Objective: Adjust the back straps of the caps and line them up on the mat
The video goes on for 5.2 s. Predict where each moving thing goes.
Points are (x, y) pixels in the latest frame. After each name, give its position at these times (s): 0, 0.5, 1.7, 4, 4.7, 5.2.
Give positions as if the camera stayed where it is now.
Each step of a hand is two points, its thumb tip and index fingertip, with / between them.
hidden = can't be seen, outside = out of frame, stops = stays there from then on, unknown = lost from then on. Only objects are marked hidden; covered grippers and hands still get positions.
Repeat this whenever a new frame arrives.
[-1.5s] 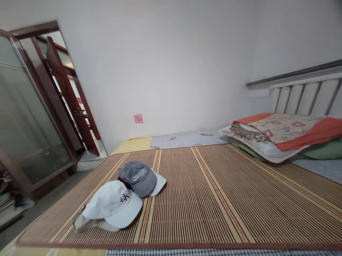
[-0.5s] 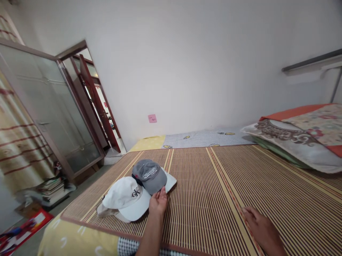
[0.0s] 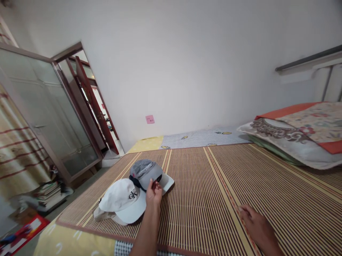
gray baseball cap with white lettering: (146, 174) (199, 186) (208, 196) (208, 196) (203, 205) (201, 198)
left hand: (152, 177)/(154, 178) (202, 204)/(199, 205) (186, 214)/(182, 200) (167, 192)/(168, 186) (187, 190)/(188, 189) (187, 198)/(189, 194)
right hand: (239, 208)/(238, 212) (244, 201)/(236, 207) (236, 211)/(232, 210) (225, 189)/(222, 191) (212, 191)/(206, 190) (217, 195)/(210, 196)

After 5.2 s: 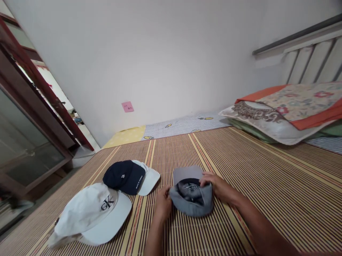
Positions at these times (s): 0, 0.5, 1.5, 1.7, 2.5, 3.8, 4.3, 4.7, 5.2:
gray baseball cap with white lettering: (191, 192) (195, 198) (188, 191) (188, 187) (190, 183) (191, 203) (191, 207) stops
left hand: (175, 195)/(177, 191) (185, 196)/(189, 191) (176, 191)/(176, 191) (175, 191)/(174, 191) (173, 189)/(172, 190) (179, 195)/(178, 196) stops
right hand: (207, 186)/(200, 187) (201, 177)/(197, 179) (200, 216)/(196, 207) (191, 221)/(184, 215) (183, 211)/(183, 216) (182, 189)/(185, 190) (182, 191)/(184, 194) (183, 193)/(186, 196) (181, 196)/(184, 197)

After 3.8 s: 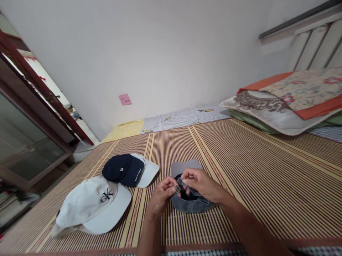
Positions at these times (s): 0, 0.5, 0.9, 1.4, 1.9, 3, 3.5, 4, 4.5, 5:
left hand: (177, 187)/(176, 188) (177, 188)/(175, 187) (177, 188)/(175, 187) (176, 188)/(176, 188) (178, 185)/(177, 185) (179, 186)/(178, 186) (181, 186)/(181, 187) (183, 188)/(182, 190) (183, 188)/(182, 191) (188, 195)/(188, 193)
right hand: (180, 181)/(183, 183) (180, 184)/(182, 187) (181, 186)/(184, 188) (179, 189)/(182, 189) (179, 186)/(182, 186) (182, 185)/(184, 185) (184, 187)/(185, 188) (185, 185)/(185, 186) (187, 191)/(185, 192) (186, 188)/(186, 189)

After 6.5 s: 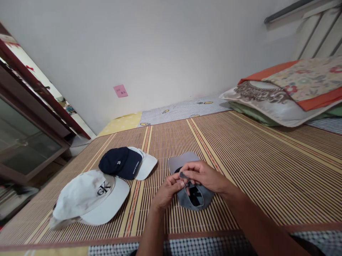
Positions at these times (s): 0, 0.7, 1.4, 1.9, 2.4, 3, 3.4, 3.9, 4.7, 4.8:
right hand: (182, 174)/(182, 177) (185, 173)/(188, 176) (188, 178)/(188, 178) (191, 183)/(188, 181) (192, 180)/(187, 180) (191, 176)/(186, 178) (194, 177)/(186, 178) (192, 177)/(186, 178) (189, 174)/(181, 172) (190, 172)/(185, 173)

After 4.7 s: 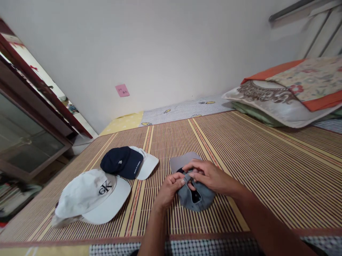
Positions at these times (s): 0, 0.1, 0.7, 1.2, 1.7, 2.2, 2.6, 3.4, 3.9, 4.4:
gray baseball cap with white lettering: (191, 192) (192, 192) (192, 194) (189, 166) (194, 188) (193, 188) (194, 186) (194, 186) (192, 184) (193, 183)
left hand: (186, 179)/(190, 184) (186, 179)/(190, 183) (187, 180)/(189, 184) (186, 180)/(188, 186) (184, 177)/(187, 180) (181, 179)/(189, 179) (187, 183)/(186, 184) (184, 181)/(187, 183) (180, 179)/(182, 181) (177, 178)/(180, 183)
right hand: (191, 174)/(183, 173) (192, 173)/(187, 174) (189, 182)/(185, 181) (183, 187)/(180, 192) (189, 164)/(186, 168) (191, 175)/(193, 180) (193, 174)/(194, 178) (195, 176)/(192, 179) (198, 178)/(199, 181) (202, 179)/(205, 182)

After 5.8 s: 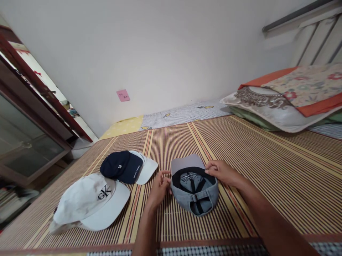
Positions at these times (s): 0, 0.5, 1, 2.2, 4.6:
gray baseball cap with white lettering: (193, 186) (194, 185) (195, 172) (194, 187) (200, 188)
left hand: (170, 182)/(171, 174) (173, 190)/(182, 187) (172, 179)/(174, 187) (158, 170)/(162, 164) (175, 176)/(173, 169)
right hand: (204, 172)/(207, 172) (209, 174)/(201, 175) (209, 160)/(201, 161) (202, 155)/(187, 156) (204, 154)/(192, 154)

